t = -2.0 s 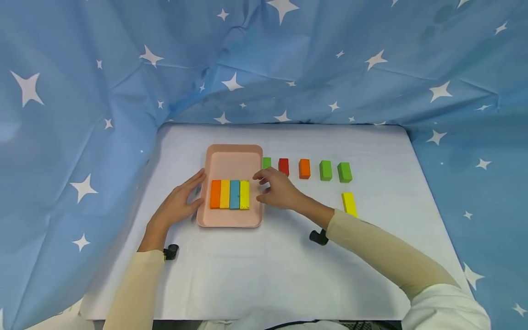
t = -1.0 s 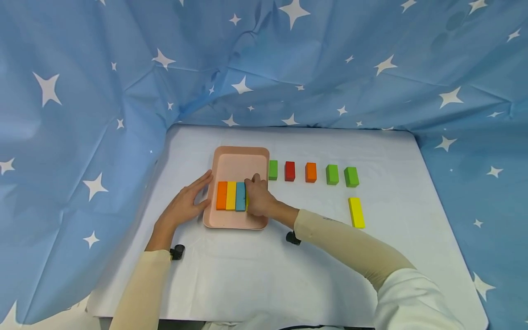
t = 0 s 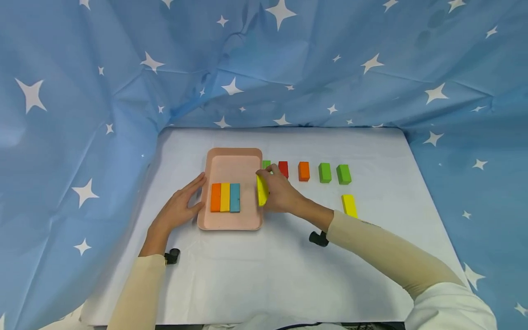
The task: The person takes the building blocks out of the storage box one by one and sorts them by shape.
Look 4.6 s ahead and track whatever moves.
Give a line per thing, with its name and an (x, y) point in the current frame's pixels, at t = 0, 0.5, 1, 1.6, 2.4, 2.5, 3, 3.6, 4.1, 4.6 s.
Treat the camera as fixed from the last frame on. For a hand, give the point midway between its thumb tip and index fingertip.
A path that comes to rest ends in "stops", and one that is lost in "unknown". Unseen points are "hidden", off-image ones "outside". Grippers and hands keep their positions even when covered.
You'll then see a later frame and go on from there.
long bright yellow block: (262, 191) (310, 194) (327, 204) (328, 209) (328, 208) (328, 208) (329, 200) stops
right hand: (262, 191) (313, 194) (330, 204) (331, 208) (331, 209) (331, 209) (287, 191) (235, 195) (235, 199) (244, 193)

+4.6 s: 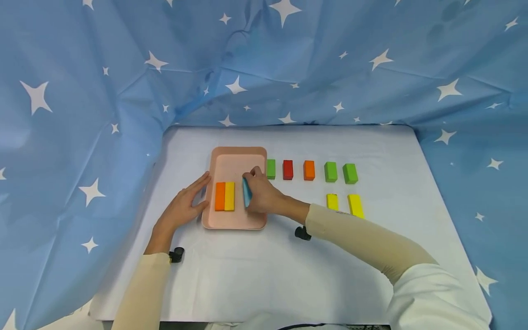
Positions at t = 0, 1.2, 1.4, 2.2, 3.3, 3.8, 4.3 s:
long blue block: (247, 192) (311, 204) (311, 205) (308, 199) stops
right hand: (247, 193) (312, 205) (312, 205) (307, 199) (231, 195) (231, 195) (241, 189)

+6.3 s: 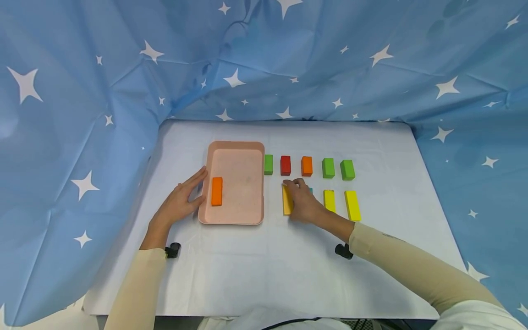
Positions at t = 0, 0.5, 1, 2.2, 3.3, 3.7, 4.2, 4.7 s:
long golden yellow block: (287, 201) (277, 204) (277, 204) (277, 204) (277, 204) hidden hidden hidden
long orange block: (217, 192) (217, 192) (217, 192) (215, 190) (275, 190) (270, 195) (268, 197) (268, 199)
right hand: (290, 200) (266, 184) (226, 189) (219, 188) (278, 189) (271, 196) (268, 199) (268, 201)

